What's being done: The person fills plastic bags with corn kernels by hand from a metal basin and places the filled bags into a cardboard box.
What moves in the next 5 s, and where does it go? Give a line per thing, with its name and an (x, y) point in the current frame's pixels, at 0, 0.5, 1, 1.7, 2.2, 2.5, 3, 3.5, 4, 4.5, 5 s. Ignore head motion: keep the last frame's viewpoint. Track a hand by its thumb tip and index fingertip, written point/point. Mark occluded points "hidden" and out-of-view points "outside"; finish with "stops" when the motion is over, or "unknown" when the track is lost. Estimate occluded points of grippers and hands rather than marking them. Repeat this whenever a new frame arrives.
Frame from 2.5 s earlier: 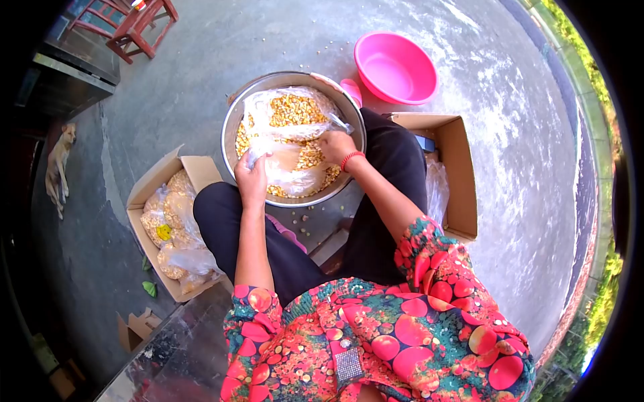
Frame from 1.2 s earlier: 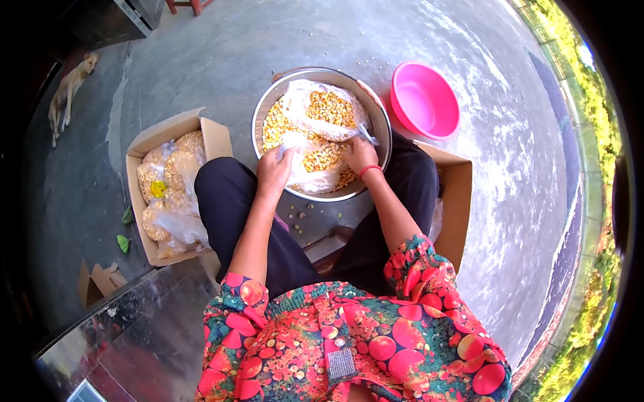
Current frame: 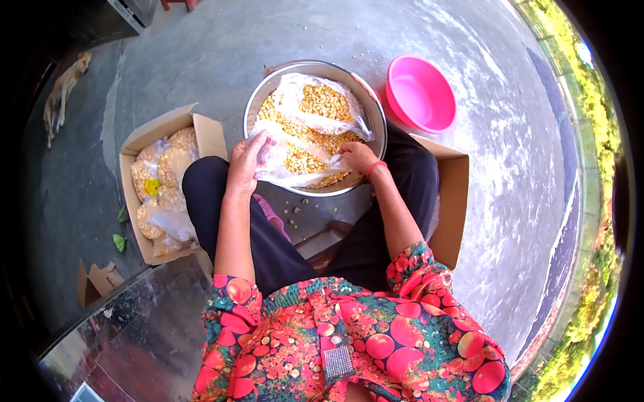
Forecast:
clear plastic bag of corn kernels: (297, 161) (301, 155) (296, 155) (295, 156) (292, 154) (281, 156) (297, 152) (300, 153) (297, 154) (294, 153) (300, 153)
left hand: (261, 133)/(268, 138) (280, 148)/(287, 139) (269, 140)/(275, 135) (278, 150)/(274, 145) (249, 134)/(255, 133) (247, 127)/(252, 125) (265, 126)/(278, 136) (274, 134)/(286, 144) (274, 133)/(285, 138) (266, 132)/(267, 127) (275, 143)/(270, 129)
right hand: (345, 153)/(339, 154) (340, 151)/(336, 141) (337, 145)/(337, 148) (317, 159)/(309, 145) (320, 169)/(318, 161) (312, 175)/(308, 177) (342, 142)/(344, 142) (335, 152)/(335, 149) (335, 122)/(329, 128) (328, 167)/(327, 161) (349, 139)/(346, 138)

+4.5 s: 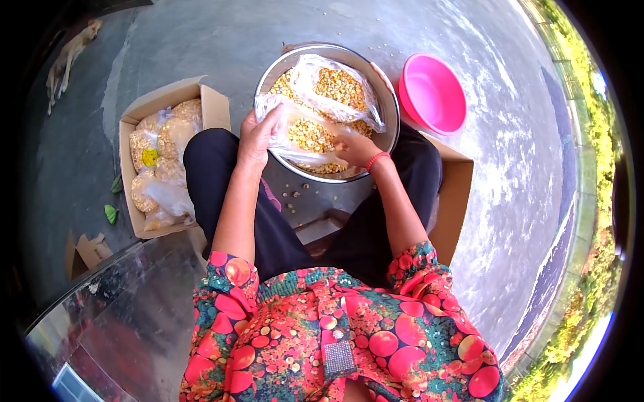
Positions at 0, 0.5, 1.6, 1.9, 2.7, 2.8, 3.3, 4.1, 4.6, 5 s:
left hand: (279, 108)/(280, 105) (287, 121)/(283, 107) (296, 132)/(293, 113) (297, 131)/(293, 111) (293, 127)/(290, 109) (294, 128)/(290, 110) (296, 128)/(292, 106) (308, 139)/(294, 115) (312, 142)/(305, 126) (285, 144)/(281, 132)
right hand: (337, 154)/(336, 148) (360, 128)/(357, 127) (363, 105)/(356, 106) (321, 132)/(311, 127) (340, 149)/(339, 142) (340, 151)/(340, 146) (331, 121)/(327, 125) (345, 150)/(343, 141) (345, 129)/(342, 130) (303, 159)/(299, 144)

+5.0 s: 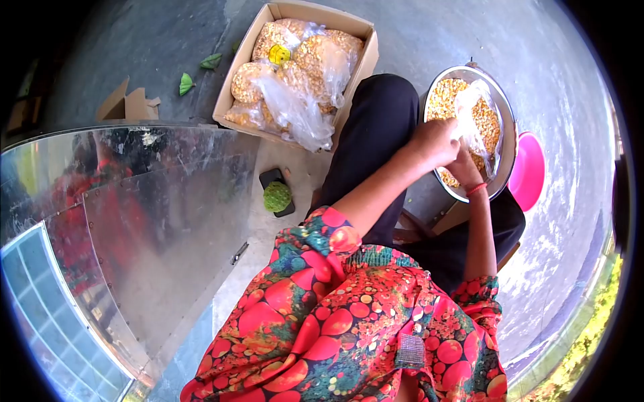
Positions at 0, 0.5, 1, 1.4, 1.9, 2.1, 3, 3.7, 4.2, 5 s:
clear plastic bag of corn kernels: (458, 136) (447, 145) (452, 148) (452, 151) (459, 146) (474, 155) (468, 174) (455, 158) (459, 165) (460, 162)
left hand: (456, 141)/(453, 129) (289, 169)/(289, 152) (334, 142)/(335, 129) (439, 140)/(438, 125) (458, 116)/(459, 113) (459, 127)/(460, 125) (459, 170)/(449, 175) (454, 134)/(452, 139) (455, 162)/(446, 166) (451, 140)/(445, 145)
right hand: (439, 158)/(440, 143) (441, 159)/(438, 155) (444, 172)/(442, 162) (469, 165)/(466, 161) (499, 160)/(493, 154) (519, 174)/(513, 175) (435, 114)/(439, 108) (471, 148)/(463, 151) (448, 120)/(447, 112) (488, 133)/(480, 134)

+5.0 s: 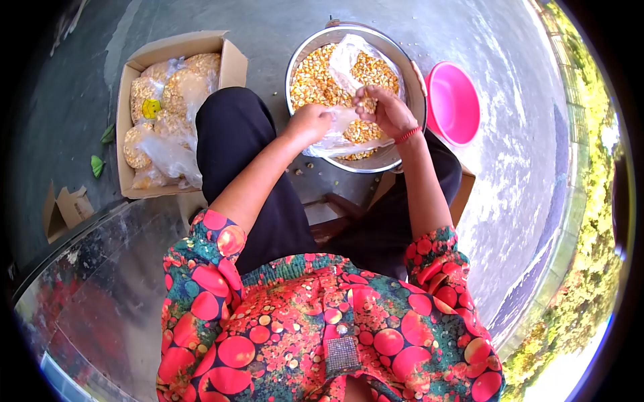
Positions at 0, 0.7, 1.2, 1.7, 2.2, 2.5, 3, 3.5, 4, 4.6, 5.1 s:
left hand: (332, 116)/(330, 123) (343, 132)/(338, 134) (342, 135)/(340, 132) (335, 110)/(331, 117) (343, 131)/(338, 132) (343, 136)/(341, 133) (339, 121)/(335, 123) (334, 107)/(330, 112) (346, 146)/(345, 141) (338, 120)/(334, 123) (341, 112)/(340, 117)
right hand: (370, 90)/(360, 96) (334, 93)/(331, 95) (320, 91)/(313, 93) (372, 109)/(361, 112) (344, 93)/(337, 95) (306, 100)/(312, 92) (351, 81)/(343, 87) (359, 119)/(354, 126) (315, 92)/(319, 88) (360, 84)/(352, 88) (361, 116)/(355, 119)

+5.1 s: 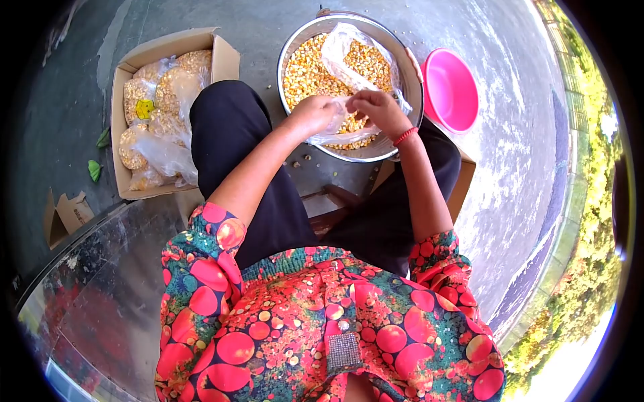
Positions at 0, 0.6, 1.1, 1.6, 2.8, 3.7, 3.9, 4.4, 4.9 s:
left hand: (335, 101)/(335, 106) (341, 136)/(342, 133) (334, 102)/(330, 109) (336, 100)/(337, 107) (329, 97)/(326, 104) (342, 125)/(334, 129) (341, 126)/(335, 128) (332, 104)/(326, 111) (337, 107)/(331, 111)
right hand: (356, 104)/(350, 107) (296, 92)/(302, 86) (362, 69)/(350, 75) (355, 104)/(348, 108) (373, 81)/(364, 90) (308, 90)/(310, 85) (301, 97)/(304, 95) (371, 85)/(364, 92) (361, 102)/(353, 104)

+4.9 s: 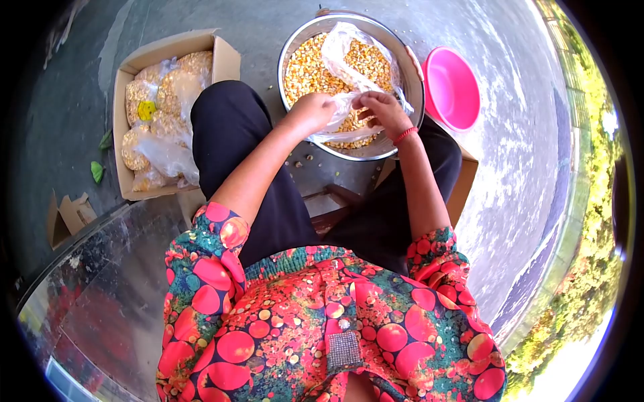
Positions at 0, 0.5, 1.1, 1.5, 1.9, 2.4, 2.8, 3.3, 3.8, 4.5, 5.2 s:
left hand: (337, 106)/(332, 110) (338, 138)/(336, 129) (334, 120)/(335, 118) (332, 98)/(329, 101) (351, 129)/(340, 124) (344, 156)/(345, 134) (339, 119)/(340, 114) (324, 90)/(324, 98) (303, 92)/(307, 100) (300, 88)/(309, 91) (305, 92)/(310, 90)
right hand: (362, 100)/(353, 103) (308, 89)/(308, 82) (358, 81)/(351, 88) (358, 105)/(348, 103) (346, 78)/(337, 78) (300, 101)/(301, 90) (358, 81)/(350, 83) (382, 99)/(383, 90) (386, 99)/(383, 100) (395, 90)/(391, 90) (391, 113)/(388, 104)

